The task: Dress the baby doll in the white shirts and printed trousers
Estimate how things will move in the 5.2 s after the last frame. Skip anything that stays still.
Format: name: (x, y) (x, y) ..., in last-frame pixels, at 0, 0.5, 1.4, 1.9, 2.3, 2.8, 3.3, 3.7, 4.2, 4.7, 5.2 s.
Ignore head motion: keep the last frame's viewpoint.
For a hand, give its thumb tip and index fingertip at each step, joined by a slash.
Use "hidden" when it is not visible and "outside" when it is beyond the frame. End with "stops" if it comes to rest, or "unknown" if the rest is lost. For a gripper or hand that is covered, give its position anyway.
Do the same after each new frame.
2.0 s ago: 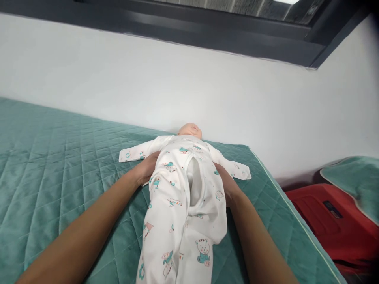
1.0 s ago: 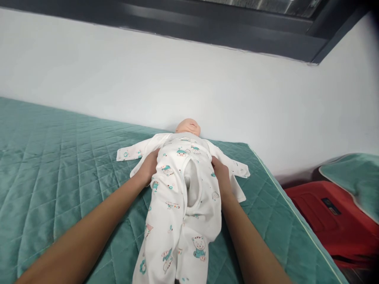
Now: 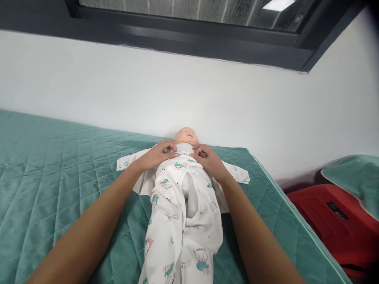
printed baby trousers: (182, 216) (183, 207) (179, 211) (180, 213) (182, 206) (180, 212) (180, 212) (177, 234) (179, 222) (178, 228) (177, 248)
left hand: (179, 153)/(177, 153) (179, 148)/(173, 152) (159, 176)/(164, 165) (168, 211)/(173, 192) (169, 202)/(170, 195) (148, 211)/(155, 211) (141, 215)/(151, 217) outside outside/(159, 282) outside outside
right hand: (191, 154)/(196, 157) (193, 150)/(197, 156) (211, 186)/(206, 173) unknown

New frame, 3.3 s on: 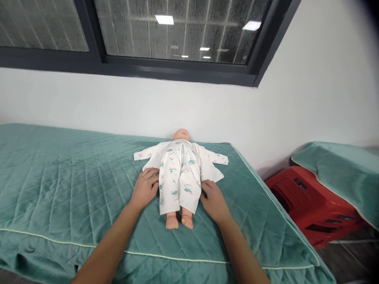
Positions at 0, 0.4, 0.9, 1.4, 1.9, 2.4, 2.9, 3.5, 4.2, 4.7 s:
printed baby trousers: (180, 177) (178, 178) (179, 176) (179, 176) (179, 182) (179, 177) (180, 177) (178, 186) (178, 185) (180, 188)
left hand: (156, 180)/(162, 182) (162, 211)/(168, 204) (163, 215)/(170, 206) (160, 211)/(164, 208) (155, 222)/(158, 218) (177, 209)/(185, 204) (181, 206)/(184, 204) (158, 196)/(161, 191) (167, 220)/(170, 211) (164, 222)/(170, 218)
right hand: (203, 192)/(197, 192) (200, 205)/(193, 203) (179, 208)/(177, 207) (178, 210)/(173, 206) (183, 217)/(173, 215) (194, 215)/(191, 207) (199, 211)/(195, 211) (214, 221)/(201, 213) (198, 186)/(195, 190) (196, 187)/(195, 189)

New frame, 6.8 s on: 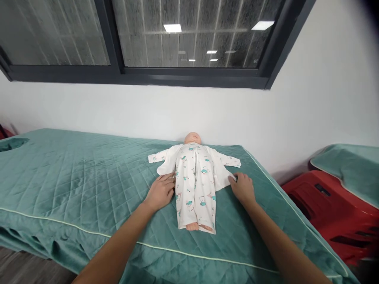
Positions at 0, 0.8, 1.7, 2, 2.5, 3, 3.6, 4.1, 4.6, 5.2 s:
white baby shirt: (194, 157) (195, 160) (191, 161) (192, 162) (193, 161) (194, 164) (194, 166) stops
left hand: (171, 188)/(178, 189) (160, 170)/(159, 172) (160, 170)/(159, 175) (164, 160)/(164, 166) (183, 151)/(188, 150) (192, 143)/(195, 146) (193, 142)/(192, 144) stops
right hand: (230, 177)/(231, 176) (235, 171)/(233, 167) (210, 182)/(207, 184) (210, 165)/(209, 171) (197, 142)/(197, 146) (195, 146)/(201, 148) (199, 144)/(198, 147) (196, 142)/(195, 143) (198, 143)/(195, 142) (196, 146)/(194, 143)

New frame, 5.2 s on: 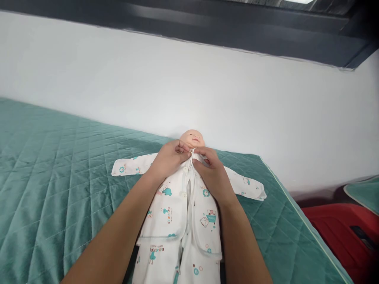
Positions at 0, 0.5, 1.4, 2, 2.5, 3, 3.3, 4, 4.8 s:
left hand: (192, 154)/(190, 152) (194, 154)/(190, 151) (192, 155)/(194, 158) (192, 155)/(195, 162) (190, 158)/(196, 153) (189, 159)/(198, 156) (189, 156)/(195, 161) (187, 156)/(196, 158) (194, 150)/(194, 157)
right hand: (196, 160)/(194, 152) (195, 162)/(195, 153) (202, 158)/(194, 154) (200, 157)/(193, 153) (200, 158)/(191, 155) (199, 158)/(195, 155) (199, 156)/(195, 156) (202, 154)/(194, 160) (201, 153)/(193, 160)

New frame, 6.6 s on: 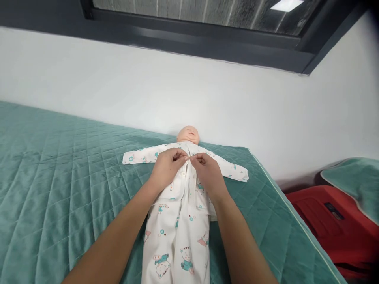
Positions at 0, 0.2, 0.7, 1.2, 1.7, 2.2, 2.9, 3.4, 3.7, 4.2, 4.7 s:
left hand: (187, 157)/(188, 158) (186, 158)/(190, 158) (185, 157)/(185, 154) (186, 160)/(184, 155) (185, 162)/(184, 159) (184, 163)/(183, 158) (183, 161)/(183, 158) (181, 171)/(183, 171) (183, 175)/(183, 178) (188, 174)/(188, 175) (187, 175)/(184, 176)
right hand: (192, 156)/(192, 162) (194, 155)/(192, 158) (186, 158)/(187, 158) (182, 163)/(188, 158) (183, 167)/(186, 160) (184, 167)/(184, 160) (182, 167)/(183, 157) (188, 178)/(197, 181) (190, 176)/(200, 184) (190, 167)/(195, 182) (189, 166)/(188, 180)

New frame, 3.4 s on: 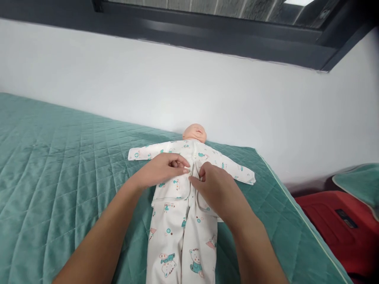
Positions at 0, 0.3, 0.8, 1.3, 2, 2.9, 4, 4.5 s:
white baby shirt: (189, 172) (190, 173) (193, 174) (192, 173) (191, 173) (189, 177) (194, 193) (194, 193)
printed baby trousers: (182, 241) (182, 241) (182, 241) (182, 241) (182, 241) (182, 241) (182, 227) (180, 243)
left hand: (189, 170)/(190, 169) (190, 174)/(190, 177) (196, 173)/(196, 174) (195, 174)/(192, 175) (187, 177)/(190, 175) (180, 162)/(178, 163) outside/(158, 280) outside
right hand: (195, 177)/(205, 180) (197, 176)/(208, 184) (199, 166)/(203, 182) (198, 165)/(196, 179) (198, 164)/(198, 175) (191, 174)/(191, 176) outside outside

